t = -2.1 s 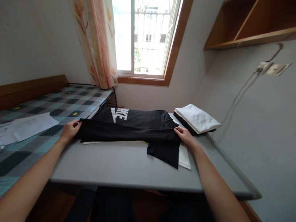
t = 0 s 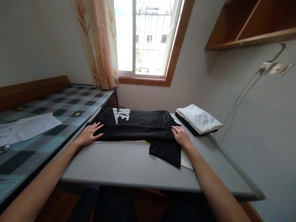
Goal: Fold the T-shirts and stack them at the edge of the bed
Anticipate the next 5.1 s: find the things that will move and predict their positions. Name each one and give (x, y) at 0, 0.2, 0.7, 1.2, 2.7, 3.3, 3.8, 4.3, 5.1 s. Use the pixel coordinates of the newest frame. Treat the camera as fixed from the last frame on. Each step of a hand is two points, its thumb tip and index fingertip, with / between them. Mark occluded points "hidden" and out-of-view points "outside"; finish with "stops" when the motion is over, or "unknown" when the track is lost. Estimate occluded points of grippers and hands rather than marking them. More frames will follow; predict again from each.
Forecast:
left hand: (102, 134)/(103, 125) (103, 135)/(104, 126) (120, 132)/(124, 128) (129, 134)/(130, 127) (102, 123)/(103, 123) (104, 123)/(102, 121) (106, 123)/(106, 121) (142, 126)/(140, 125) (142, 123)/(140, 124)
right hand: (173, 130)/(171, 127) (177, 129)/(175, 128) (173, 129)/(173, 129) (173, 129)/(174, 129) (174, 129)/(173, 128) (176, 127)/(174, 129) (175, 127)/(175, 126) (155, 136)/(154, 128) (175, 127)/(174, 127)

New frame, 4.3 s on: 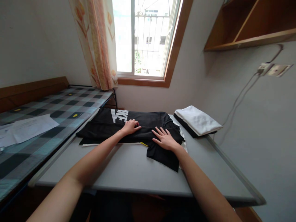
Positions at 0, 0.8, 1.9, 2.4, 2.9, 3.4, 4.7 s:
left hand: (140, 127)/(138, 126) (140, 125)/(138, 125) (132, 132)/(131, 125) (103, 126)/(99, 122) (102, 127)/(101, 120) unknown
right hand: (153, 138)/(152, 130) (173, 128)/(173, 129) (157, 134)/(159, 127) (159, 133)/(160, 128) (167, 131)/(168, 127) stops

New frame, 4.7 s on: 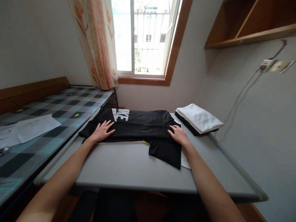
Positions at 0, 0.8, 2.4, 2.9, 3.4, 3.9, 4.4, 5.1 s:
left hand: (114, 130)/(114, 123) (114, 129)/(113, 123) (104, 121)/(100, 120) (96, 123)/(91, 125) unknown
right hand: (168, 130)/(170, 126) (168, 130)/(170, 126) (174, 127)/(174, 124) (174, 127)/(173, 126) (174, 126)/(172, 124) (173, 128)/(174, 125) (156, 133)/(156, 127) (155, 135)/(155, 128)

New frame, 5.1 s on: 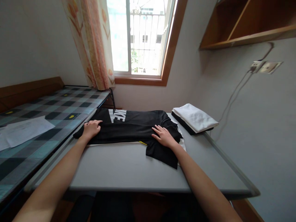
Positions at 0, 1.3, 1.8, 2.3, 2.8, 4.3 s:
left hand: (101, 126)/(103, 122) (111, 128)/(111, 123) (115, 132)/(116, 126) (115, 132)/(116, 126) (116, 133)/(118, 126) (103, 127)/(100, 122)
right hand: (152, 135)/(152, 128) (161, 131)/(164, 126) (154, 135)/(154, 128) (155, 134)/(155, 128) (156, 134)/(157, 128) (171, 129)/(172, 127)

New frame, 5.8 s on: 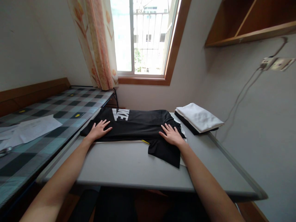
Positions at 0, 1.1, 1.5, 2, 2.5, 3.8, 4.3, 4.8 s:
left hand: (111, 128)/(110, 122) (111, 137)/(115, 134) (96, 135)/(102, 133) (83, 134)/(87, 134) (81, 135)/(81, 136) (123, 125)/(123, 126) stops
right hand: (159, 133)/(161, 126) (176, 133)/(172, 132) (178, 132)/(174, 130) (181, 136)/(177, 136) (185, 146)/(179, 146) (164, 113)/(163, 114) (160, 109)/(160, 110) (158, 109)/(158, 108)

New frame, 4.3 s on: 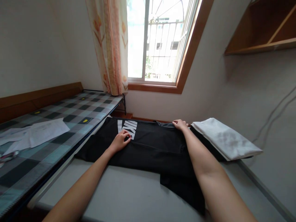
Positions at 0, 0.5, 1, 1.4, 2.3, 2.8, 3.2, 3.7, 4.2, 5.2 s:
left hand: (131, 138)/(131, 139) (131, 138)/(131, 139) (131, 138)/(131, 139) (131, 139)/(131, 139) (131, 139)/(130, 139) (131, 138)/(131, 139) (146, 138)/(146, 135) (159, 128)/(157, 126) (160, 133)/(163, 130) (127, 122)/(127, 121)
right hand: (172, 122)/(173, 122) (170, 122)/(169, 120) (169, 124)/(164, 120) (171, 120)/(168, 118) (171, 143)/(168, 142) (167, 135)/(169, 140) (170, 138)/(171, 136) (170, 138)/(171, 134) (171, 136)/(173, 133) unknown

